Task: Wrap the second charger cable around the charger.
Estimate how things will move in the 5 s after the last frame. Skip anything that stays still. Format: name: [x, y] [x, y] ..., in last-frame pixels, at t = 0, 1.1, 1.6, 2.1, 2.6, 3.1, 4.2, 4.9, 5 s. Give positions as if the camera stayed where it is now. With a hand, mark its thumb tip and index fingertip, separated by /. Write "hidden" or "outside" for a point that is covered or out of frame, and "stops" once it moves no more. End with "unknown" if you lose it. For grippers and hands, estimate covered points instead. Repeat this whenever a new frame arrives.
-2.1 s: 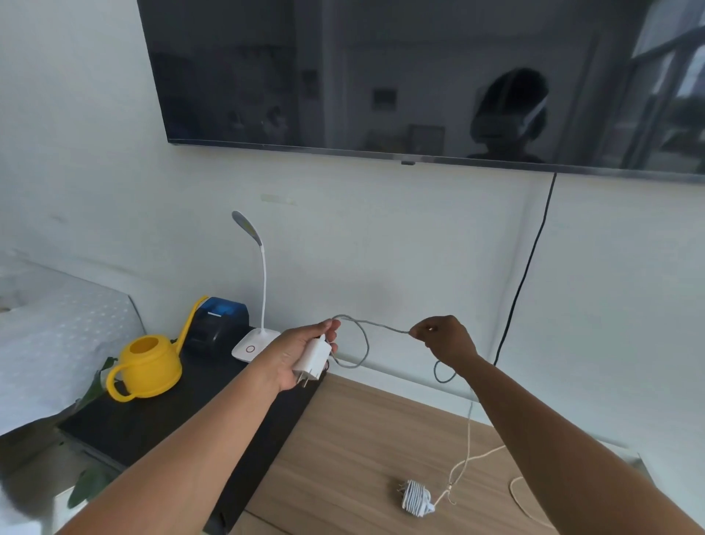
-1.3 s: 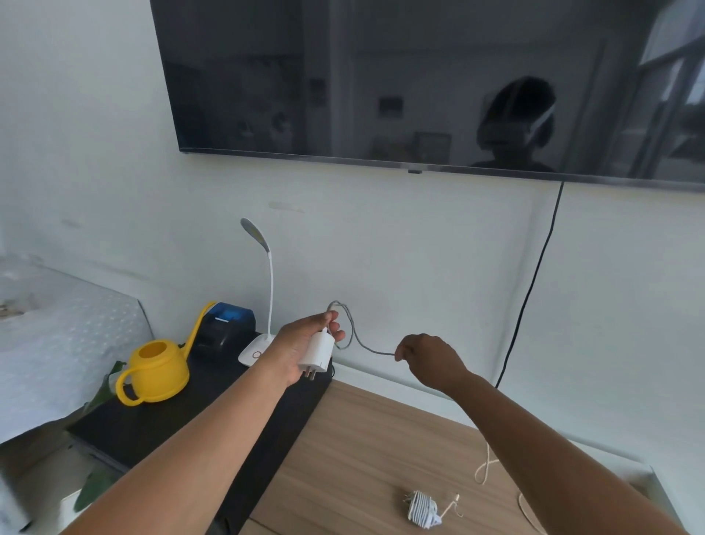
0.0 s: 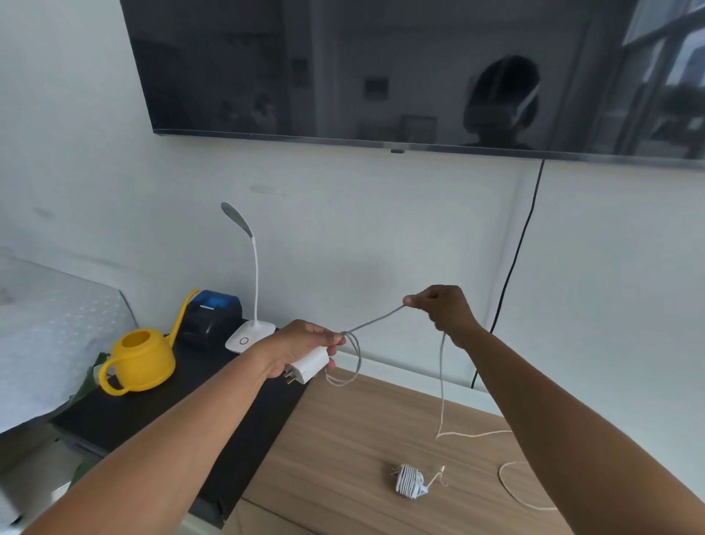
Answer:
white charger with long cable: [311, 364] [300, 336] [314, 351] [315, 362] [277, 338] [282, 326] [314, 358] [277, 331] [275, 328]
left hand: [344, 336]/[343, 345] [316, 303]/[317, 306] [333, 316]/[332, 322] [345, 331]/[343, 339] [295, 305]/[294, 320] [291, 291]/[294, 299] [343, 327]/[339, 339] [286, 296]/[292, 304] [282, 294]/[288, 301]
right hand: [404, 298]/[418, 307] [370, 327]/[357, 336] [360, 324]/[357, 315] [364, 312]/[357, 315] [428, 306]/[419, 309] [387, 327]/[377, 337] [374, 308]/[375, 314] [442, 301]/[435, 302] [434, 300]/[433, 304]

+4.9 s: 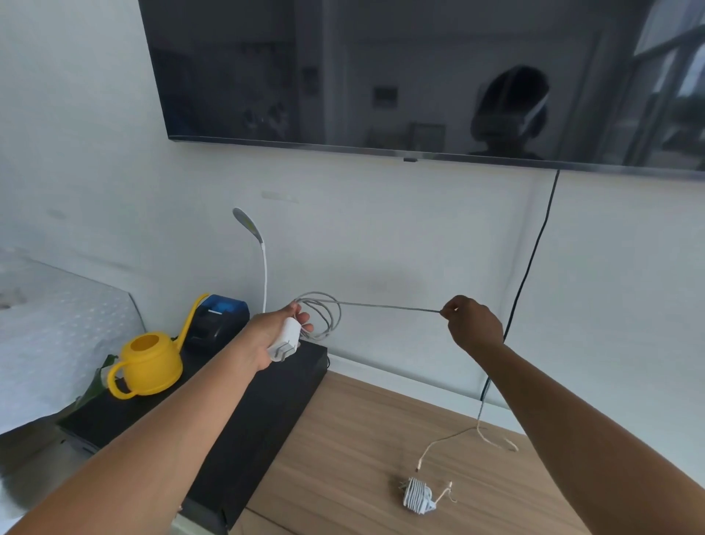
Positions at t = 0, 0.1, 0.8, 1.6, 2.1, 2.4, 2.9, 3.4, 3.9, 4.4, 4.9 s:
white charger with long cable: [286, 339] [284, 336] [312, 346] [320, 360] [274, 340] [285, 337] [320, 363] [309, 356] [295, 347] [285, 340] [283, 338]
left hand: [297, 304]/[302, 312] [292, 302]/[298, 308] [331, 311]/[330, 320] [354, 328]/[349, 340] [283, 304]/[289, 310] [294, 299]/[303, 304] [348, 328]/[348, 339] [339, 323]/[331, 340] [315, 315]/[312, 332] [300, 307]/[299, 323] [298, 307]/[301, 315]
right hand: [453, 311]/[446, 312] [445, 311]/[444, 314] [366, 325]/[356, 340] [378, 304]/[389, 311] [441, 323]/[430, 326] [407, 334]/[405, 336] [373, 315]/[365, 328] [387, 337]/[393, 343] [414, 315]/[405, 318] [408, 325]/[421, 332] [438, 312]/[434, 315]

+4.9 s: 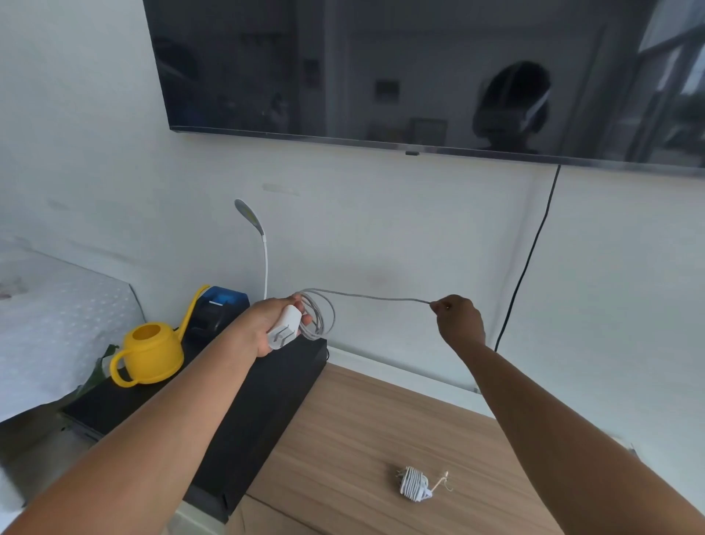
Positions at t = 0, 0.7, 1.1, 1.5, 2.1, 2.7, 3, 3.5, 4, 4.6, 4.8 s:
white charger with long cable: [284, 328] [300, 330] [319, 346] [322, 354] [334, 366] [349, 408] [355, 412] [334, 452] [320, 485] [328, 468] [330, 451]
left hand: [299, 298]/[302, 306] [315, 295]/[319, 303] [346, 307]/[345, 327] [356, 327]/[353, 333] [371, 342]/[365, 341] [389, 409]/[391, 398] [389, 387]/[379, 373] [359, 422]/[351, 430] [338, 442]/[334, 451] [333, 411]/[324, 422] [332, 400]/[346, 429]
right hand: [437, 305]/[433, 308] [385, 307]/[374, 320] [370, 299]/[364, 313] [381, 313]/[380, 315] [396, 339]/[387, 356] [394, 378]/[390, 378] [393, 391]/[390, 385] [377, 415]/[372, 405] [362, 458]/[353, 451] [348, 443]/[341, 440] [350, 423]/[342, 424]

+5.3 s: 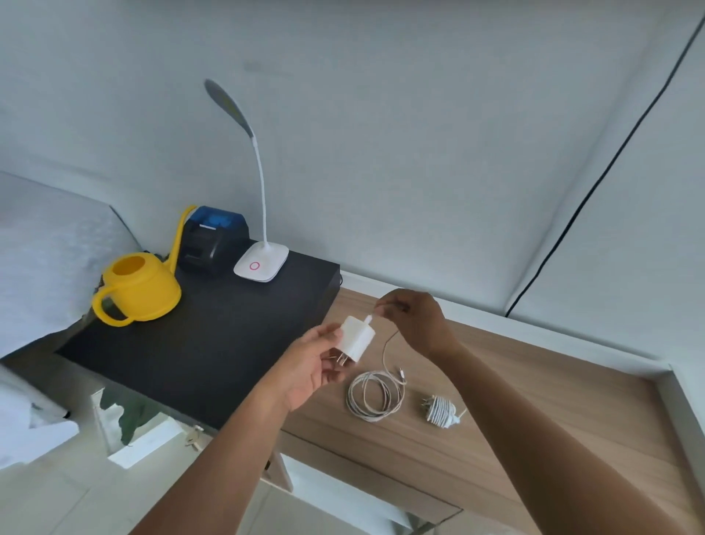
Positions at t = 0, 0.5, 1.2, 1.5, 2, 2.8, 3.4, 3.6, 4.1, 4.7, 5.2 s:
white charger with long cable: [354, 339] [365, 333] [368, 291] [351, 278] [337, 273] [364, 323] [362, 291] [350, 277] [335, 286] [362, 328] [343, 279]
left hand: [344, 335]/[347, 330] [372, 335]/[373, 329] [362, 302]/[364, 287] [347, 283]/[342, 274] [335, 276]/[328, 268] [359, 324]/[358, 304] [354, 301]/[356, 281] [345, 285]/[342, 271] [330, 289]/[325, 271] [354, 332]/[357, 314] [339, 289]/[344, 283]
right hand: [380, 312]/[376, 312] [375, 283]/[373, 292] [379, 288]/[371, 300] [365, 305]/[354, 323] [348, 318]/[336, 326] [356, 271]/[369, 272] [378, 280]/[376, 296] [369, 297]/[375, 320] [350, 304]/[348, 314] [353, 286]/[368, 288] [365, 296]/[353, 305]

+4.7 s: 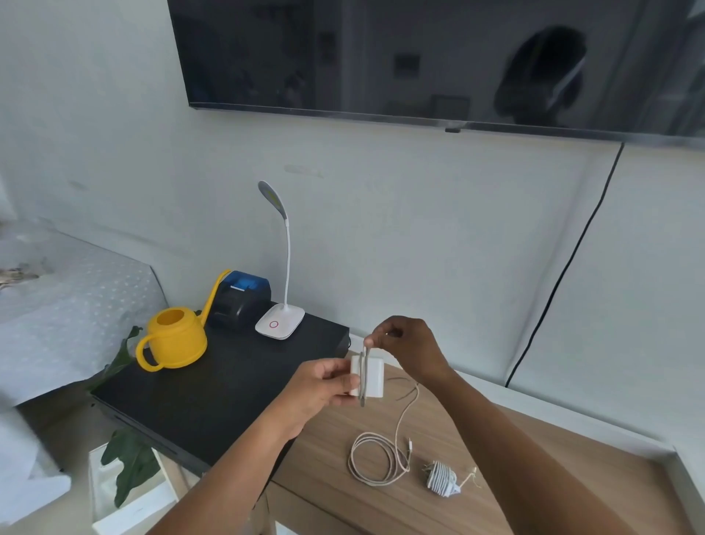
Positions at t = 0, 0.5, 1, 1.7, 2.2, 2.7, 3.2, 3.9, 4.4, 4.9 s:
white charger with long cable: [367, 376] [352, 334] [356, 328] [352, 347] [353, 353] [349, 344] [351, 335] [361, 333] [367, 359] [349, 339]
left hand: [360, 379]/[363, 365] [349, 341]/[353, 338] [354, 333]/[351, 328] [357, 350]/[354, 348] [359, 357]/[352, 348] [354, 347]/[349, 341] [356, 335]/[353, 335] [365, 332]/[366, 336] [372, 362]/[369, 363] [353, 338]/[345, 336]
right hand: [360, 340]/[372, 342] [370, 350]/[360, 357] [367, 327]/[370, 354] [360, 339]/[381, 358] [381, 325]/[382, 337] [376, 340]/[381, 351] [371, 358]/[363, 378] [369, 360]/[362, 370] [390, 341]/[387, 349] [383, 326]/[368, 339]

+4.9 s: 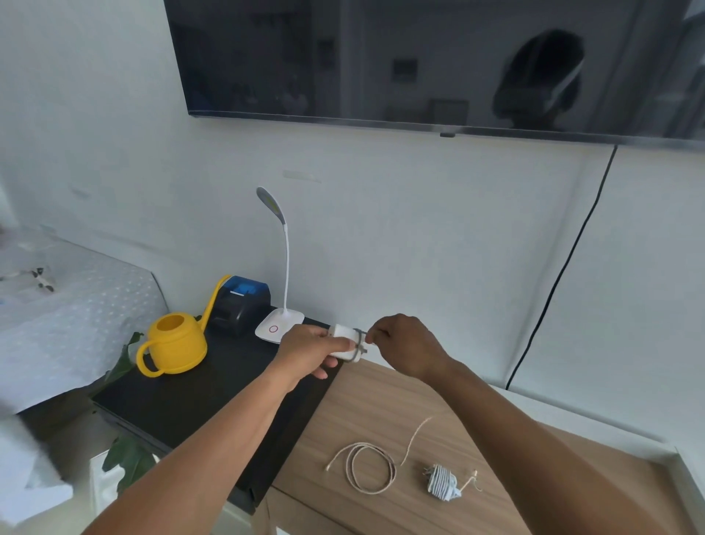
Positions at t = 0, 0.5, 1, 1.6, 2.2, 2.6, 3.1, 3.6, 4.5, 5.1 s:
white charger with long cable: [347, 343] [338, 315] [359, 328] [355, 342] [342, 311] [361, 323] [358, 344] [342, 316] [377, 343] [350, 320]
left hand: [351, 342]/[343, 340] [340, 311]/[338, 319] [361, 327]/[363, 334] [359, 342]/[353, 339] [344, 309]/[342, 318] [358, 320]/[359, 328] [360, 346]/[352, 332] [346, 314]/[341, 318] [373, 337]/[368, 337] [352, 314]/[341, 317]
right hand: [380, 330]/[366, 343] [368, 351]/[355, 362] [381, 331]/[382, 346] [375, 316]/[373, 326] [366, 342]/[359, 350] [380, 335]/[379, 350] [372, 321]/[376, 330] [363, 331]/[362, 344] [391, 316]/[387, 325] [374, 321]/[372, 334]

